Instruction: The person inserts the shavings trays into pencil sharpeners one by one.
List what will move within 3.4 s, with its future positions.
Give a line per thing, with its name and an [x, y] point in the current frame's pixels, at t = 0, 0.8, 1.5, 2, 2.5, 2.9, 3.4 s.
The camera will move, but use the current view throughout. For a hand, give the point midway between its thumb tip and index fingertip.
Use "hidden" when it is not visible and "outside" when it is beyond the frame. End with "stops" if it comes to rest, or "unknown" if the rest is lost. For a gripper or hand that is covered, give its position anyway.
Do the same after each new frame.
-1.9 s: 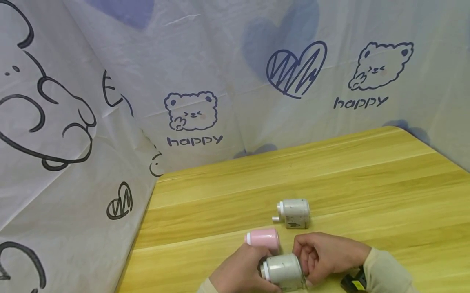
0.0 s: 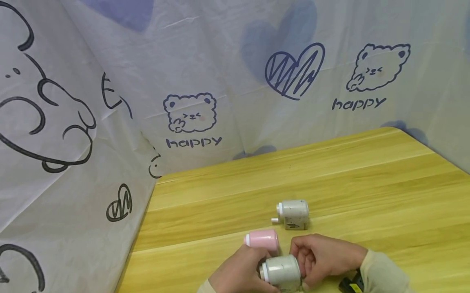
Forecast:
left hand: [276, 273] [276, 273] [276, 273] [276, 273] [277, 274] [278, 274] [249, 227]

